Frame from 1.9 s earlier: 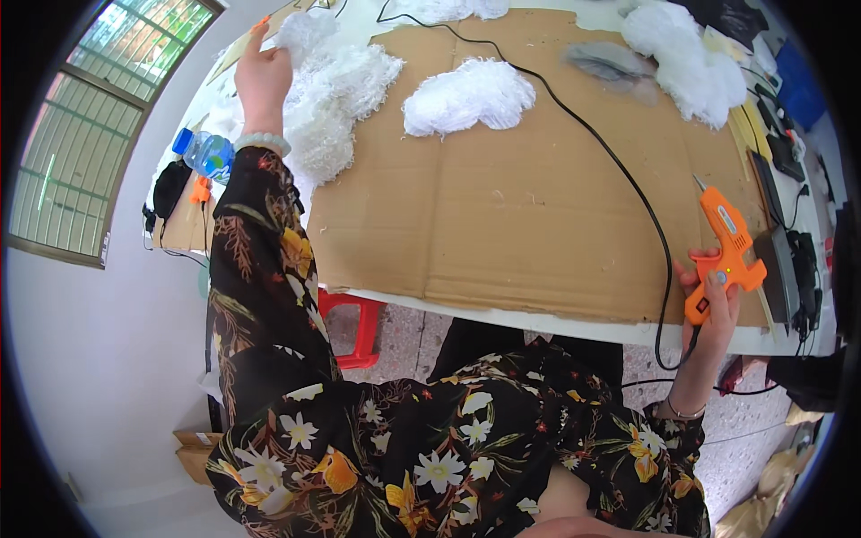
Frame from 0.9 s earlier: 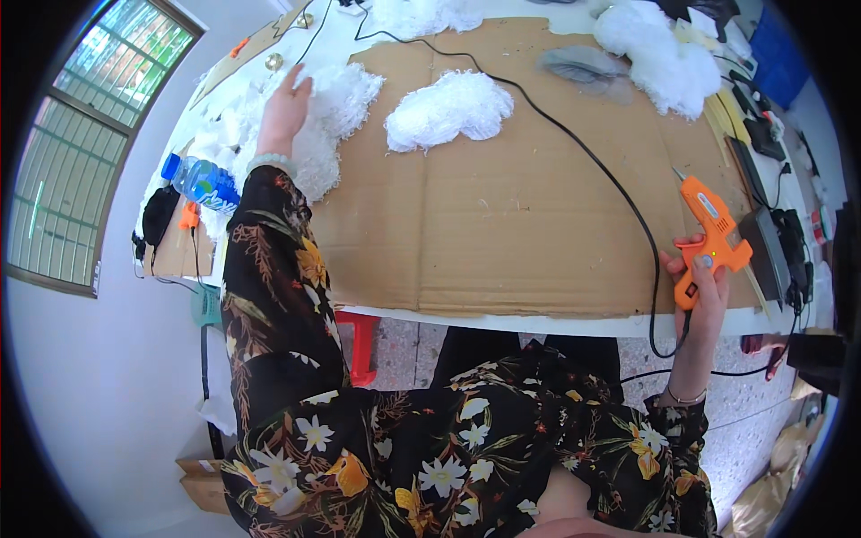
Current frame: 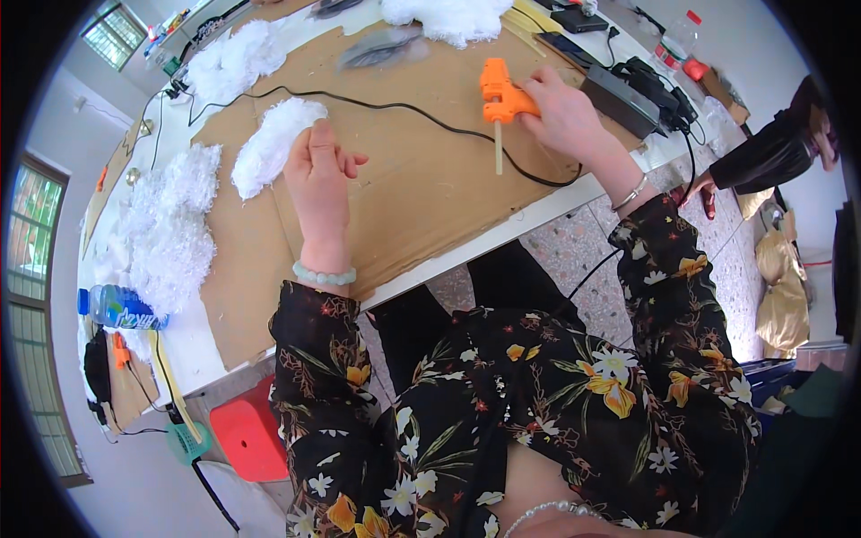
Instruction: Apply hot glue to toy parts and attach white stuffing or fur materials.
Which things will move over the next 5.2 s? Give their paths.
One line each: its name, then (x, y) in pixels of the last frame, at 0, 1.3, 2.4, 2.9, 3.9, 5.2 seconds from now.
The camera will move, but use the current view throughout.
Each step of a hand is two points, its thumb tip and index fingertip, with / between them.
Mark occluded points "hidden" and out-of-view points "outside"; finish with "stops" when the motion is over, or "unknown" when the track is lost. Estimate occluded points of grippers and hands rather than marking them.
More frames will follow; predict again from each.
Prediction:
orange hot glue gun: (503, 94) (530, 79) stops
left hand: (320, 122)/(335, 141) (306, 126)/(289, 109) (306, 128)/(305, 117) (290, 127)/(301, 118) (227, 254)/(232, 253) (271, 399)/(290, 352)
right hand: (523, 115)/(520, 83) (446, 93)/(448, 86) (469, 67)/(472, 65) (468, 88)/(471, 81) (363, 138)/(367, 132) (314, 364)/(311, 367)

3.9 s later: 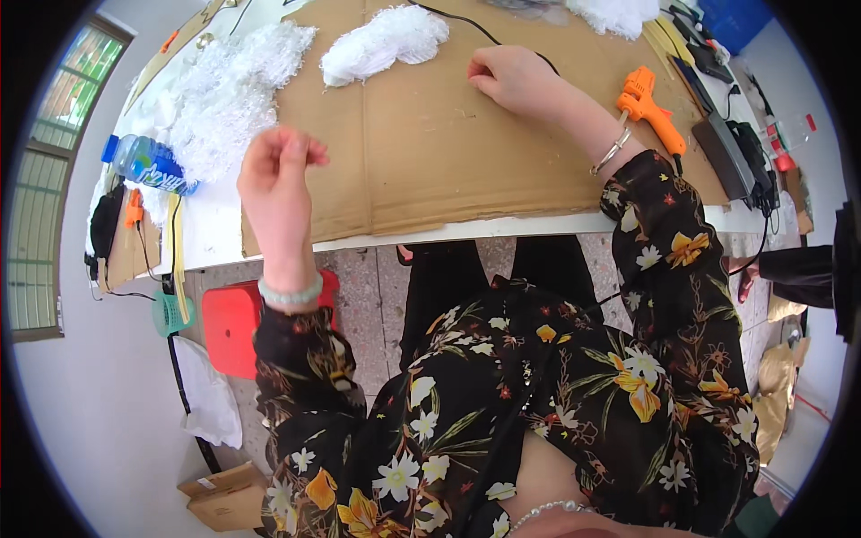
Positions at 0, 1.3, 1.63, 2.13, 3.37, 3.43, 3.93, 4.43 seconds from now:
left hand: (300, 135)/(305, 134) (284, 297)/(321, 255) (262, 310)/(292, 267) (313, 330)/(313, 325) (354, 315)/(364, 295) (352, 305)/(364, 291) (251, 324)/(276, 270) (177, 315)/(234, 123)
right hand: (476, 77)/(481, 73) (347, 275)/(341, 277) (333, 271)/(336, 262) (375, 297)/(364, 294) (376, 312)/(380, 304) (382, 307)/(385, 301) (379, 302)/(327, 276) (464, 11)/outside

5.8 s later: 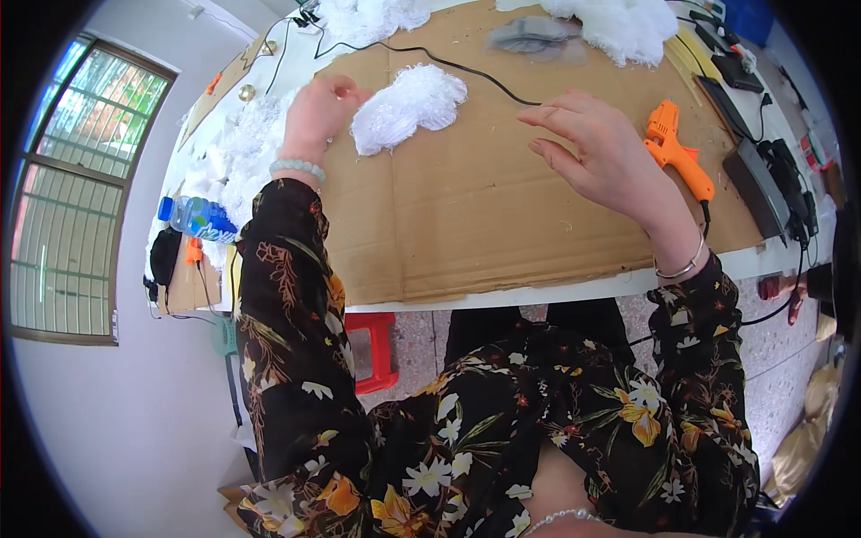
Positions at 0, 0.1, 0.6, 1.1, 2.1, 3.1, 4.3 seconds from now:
white fur cutout with ribbed backing: (404, 106) (396, 108) (367, 42) (497, 64) (499, 191) (434, 112) (498, 186)
left hand: (358, 92)/(349, 92) (357, 118)/(350, 117) (350, 19)/(347, 18) outside/(474, 7) (443, 199)/(448, 187) (391, 119)/(390, 110) (502, 227)/(504, 175)
right hand: (546, 145)/(530, 118) (538, 150)/(526, 126) (540, 139)/(531, 124) (564, 70)/(538, 53) (543, 142)/(539, 122) (463, 94)/(461, 88) (535, 219)/(524, 169)

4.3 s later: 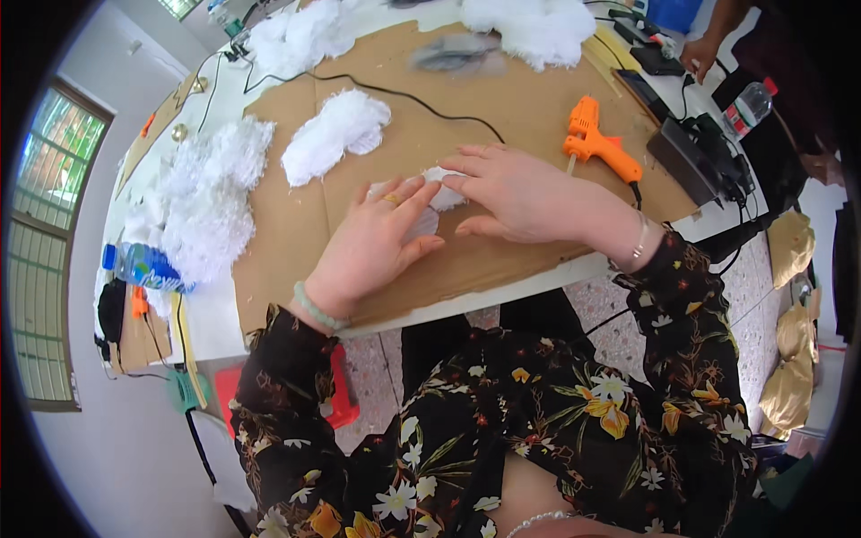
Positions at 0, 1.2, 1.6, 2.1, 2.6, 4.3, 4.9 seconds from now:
white fur cutout with ribbed backing: (425, 199) (444, 216) stops
clear plastic insert: hidden hidden outside (495, 111) (433, 206) (464, 200) (460, 204)
left hand: (435, 240)/(431, 187) (510, 409)/(612, 277) (539, 391)/(573, 326) (580, 537)/(641, 491) (339, 272)/(335, 251) (435, 259)/(443, 225) (431, 258)/(441, 228)
right hand: (467, 227)/(451, 178) (406, 59)/(415, 53) outside (516, 62)/(505, 70) (469, 146)/(441, 135) (546, 216)/(517, 197) (550, 215)/(516, 198)

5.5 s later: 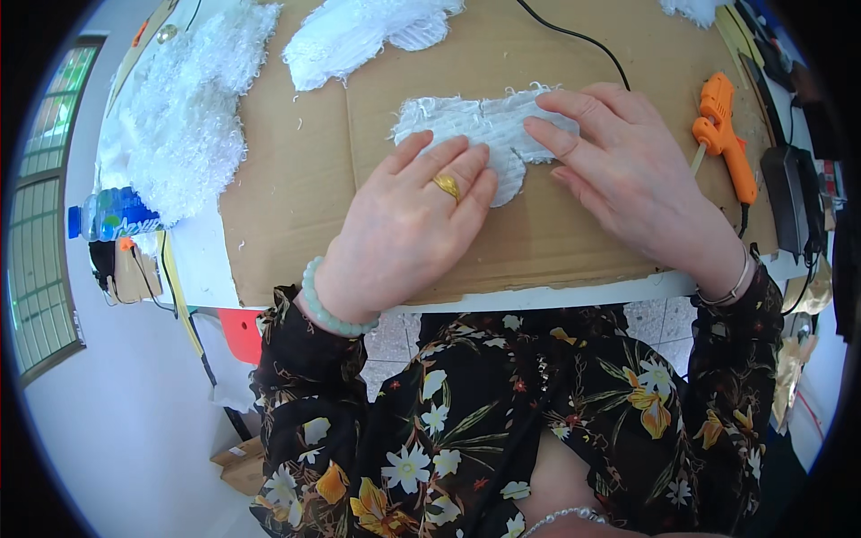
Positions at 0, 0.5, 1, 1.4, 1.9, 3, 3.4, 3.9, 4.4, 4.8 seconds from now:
left hand: (467, 199)/(483, 174) (468, 214)/(486, 187) (472, 237)/(491, 199) (476, 258)/(493, 216) (472, 250)/(498, 215) (487, 231)/(505, 186) (483, 213)/(509, 175) (474, 175)/(495, 144) (487, 157)/(497, 124) (493, 132)/(503, 108)
right hand: (578, 168)/(541, 126) (574, 175)/(537, 134) (574, 176)/(537, 129) (567, 175)/(531, 129) (566, 175)/(535, 130) (601, 135)/(566, 112) (612, 161)/(639, 165) (650, 220)/(664, 224) (614, 283)/(614, 288) (607, 284)/(608, 289)

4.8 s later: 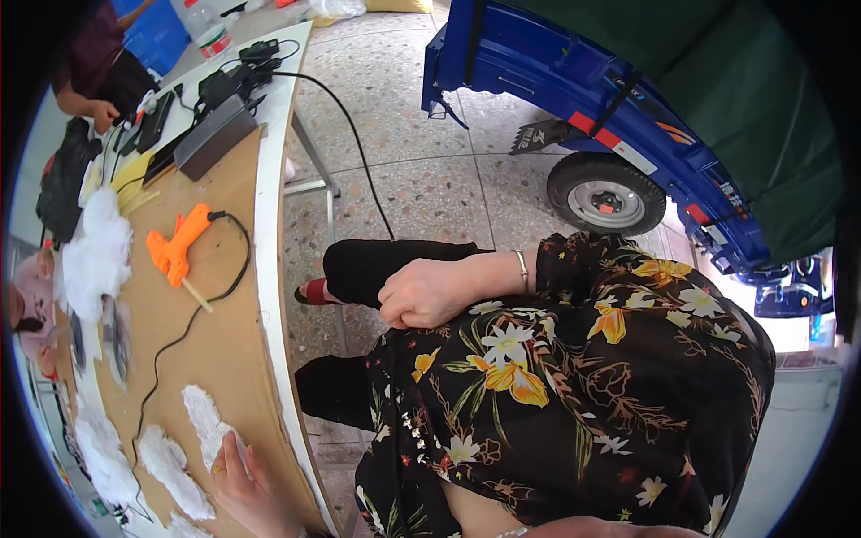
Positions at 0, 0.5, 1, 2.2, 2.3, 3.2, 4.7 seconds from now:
orange hot glue gun: (178, 242) (178, 242) (178, 242) (178, 242) (178, 242) (125, 176) (182, 250)
left hand: (246, 450)/(229, 435) (259, 454)/(242, 440) (267, 450)/(247, 437) (288, 450)/(266, 445) (289, 451)/(267, 445) (318, 478)/(277, 466) (255, 486)/(226, 455)
right hand: (404, 319)/(410, 319) (434, 290)/(444, 280) (490, 264)/(484, 276) (319, 188)/(299, 183) (298, 192)/(274, 187) (183, 140)/(176, 127) (192, 263)/(173, 280)

